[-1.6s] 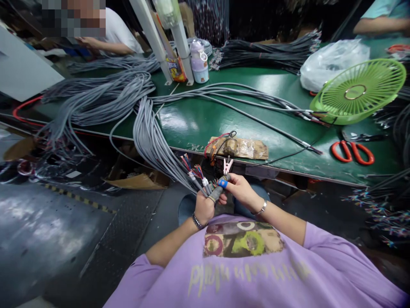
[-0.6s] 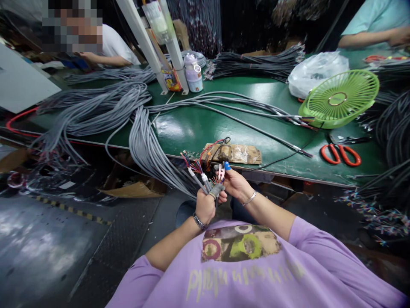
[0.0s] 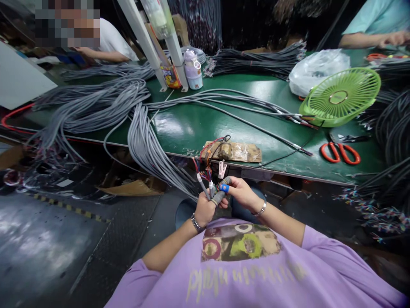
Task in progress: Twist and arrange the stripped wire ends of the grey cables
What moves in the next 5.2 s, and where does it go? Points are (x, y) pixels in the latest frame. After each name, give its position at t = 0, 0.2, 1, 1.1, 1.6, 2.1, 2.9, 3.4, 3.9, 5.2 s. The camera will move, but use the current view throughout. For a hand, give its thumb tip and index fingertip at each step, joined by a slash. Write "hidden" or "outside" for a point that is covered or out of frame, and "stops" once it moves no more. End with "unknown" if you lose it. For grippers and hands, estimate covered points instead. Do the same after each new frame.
left hand: (224, 191)/(225, 196) (223, 192)/(223, 197) (221, 183)/(222, 189) (222, 182)/(223, 189) (221, 184)/(222, 191) (217, 187)/(218, 192) (219, 182)/(221, 189) (214, 181)/(215, 185) (215, 181)/(217, 188) (221, 187)/(218, 184)
right hand: (222, 187)/(224, 189) (220, 187)/(223, 189) (225, 164)/(224, 173) (227, 161)/(221, 171) (230, 162)/(220, 172) (221, 185)/(225, 189) (227, 157)/(219, 167) (227, 159)/(219, 168) (224, 176)/(222, 182) (226, 159)/(217, 169)

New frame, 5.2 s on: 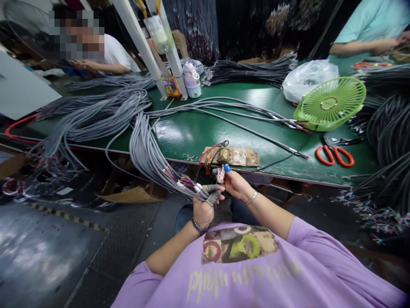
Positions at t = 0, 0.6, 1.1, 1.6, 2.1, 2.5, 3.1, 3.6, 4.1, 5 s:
left hand: (220, 191)/(218, 188) (220, 194)/(218, 192) (215, 200)/(218, 199) (212, 205)/(221, 207) (219, 199)/(224, 191) (219, 197)/(222, 201) (220, 198)/(219, 204) (217, 194)/(218, 200) (220, 195)/(218, 202) (221, 196)/(219, 203)
right hand: (225, 164)/(217, 173) (229, 169)/(223, 178) (223, 191)/(221, 192) (216, 200)/(217, 198) (217, 205)/(221, 200) (221, 194)/(223, 194) (218, 194)/(222, 195) stops

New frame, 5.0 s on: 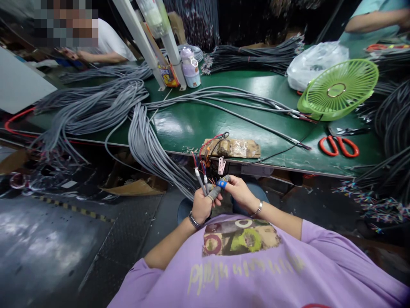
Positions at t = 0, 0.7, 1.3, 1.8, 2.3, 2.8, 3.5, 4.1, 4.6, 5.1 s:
right hand: (219, 183)/(221, 186) (219, 182)/(219, 183) (220, 182)/(222, 184) (226, 162)/(221, 172) (225, 156)/(217, 167) (228, 155)/(218, 167) (226, 158)/(219, 167) (228, 156)/(219, 165) (225, 157)/(218, 165) (224, 155)/(218, 164)

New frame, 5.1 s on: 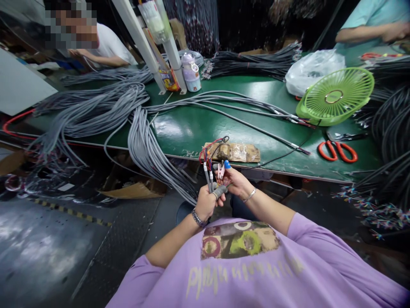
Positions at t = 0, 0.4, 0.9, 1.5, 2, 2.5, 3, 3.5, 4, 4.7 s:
left hand: (226, 186)/(223, 194) (223, 191)/(221, 197) (224, 186)/(221, 194) (220, 191)/(219, 196) (221, 187)/(219, 193) (220, 190)/(219, 196) (224, 193)/(222, 199) (222, 193)/(221, 198) (220, 191)/(220, 196) (224, 195)/(222, 200)
right hand: (224, 159)/(218, 168) (224, 162)/(218, 167) (223, 160)/(217, 168) (223, 164)/(218, 168) (224, 161)/(217, 169) (225, 175)/(222, 182) (226, 179)/(224, 186) (219, 189)/(221, 190) (225, 179)/(225, 184) (224, 184)/(224, 185)

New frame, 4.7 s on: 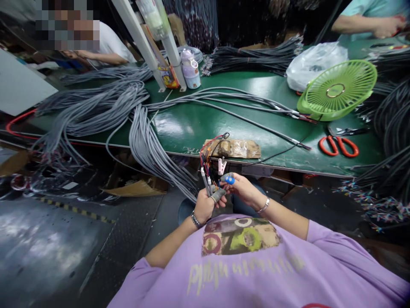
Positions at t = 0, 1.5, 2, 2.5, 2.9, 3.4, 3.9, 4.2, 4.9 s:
left hand: (225, 190)/(223, 196) (223, 189)/(222, 195) (223, 179)/(223, 183) (225, 182)/(223, 187) (223, 184)/(223, 189) (224, 181)/(222, 186) (226, 188)/(224, 194) (228, 189)/(225, 194) (222, 185)/(221, 191)
right hand: (224, 179)/(225, 181) (233, 166)/(229, 170) (227, 157)/(220, 168) (227, 155)/(218, 164) (224, 160)/(219, 167) (225, 155)/(218, 165) (223, 183)/(223, 184) stops

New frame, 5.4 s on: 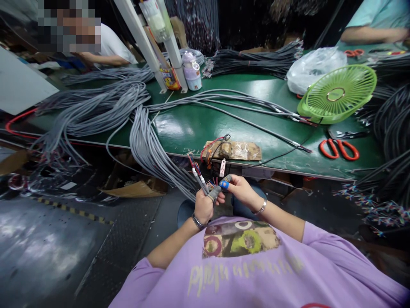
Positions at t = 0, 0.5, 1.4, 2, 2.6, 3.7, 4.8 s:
right hand: (221, 184)/(224, 185) (228, 177)/(226, 182) (219, 181)/(221, 185) (231, 165)/(226, 174) (226, 159)/(219, 169) stops

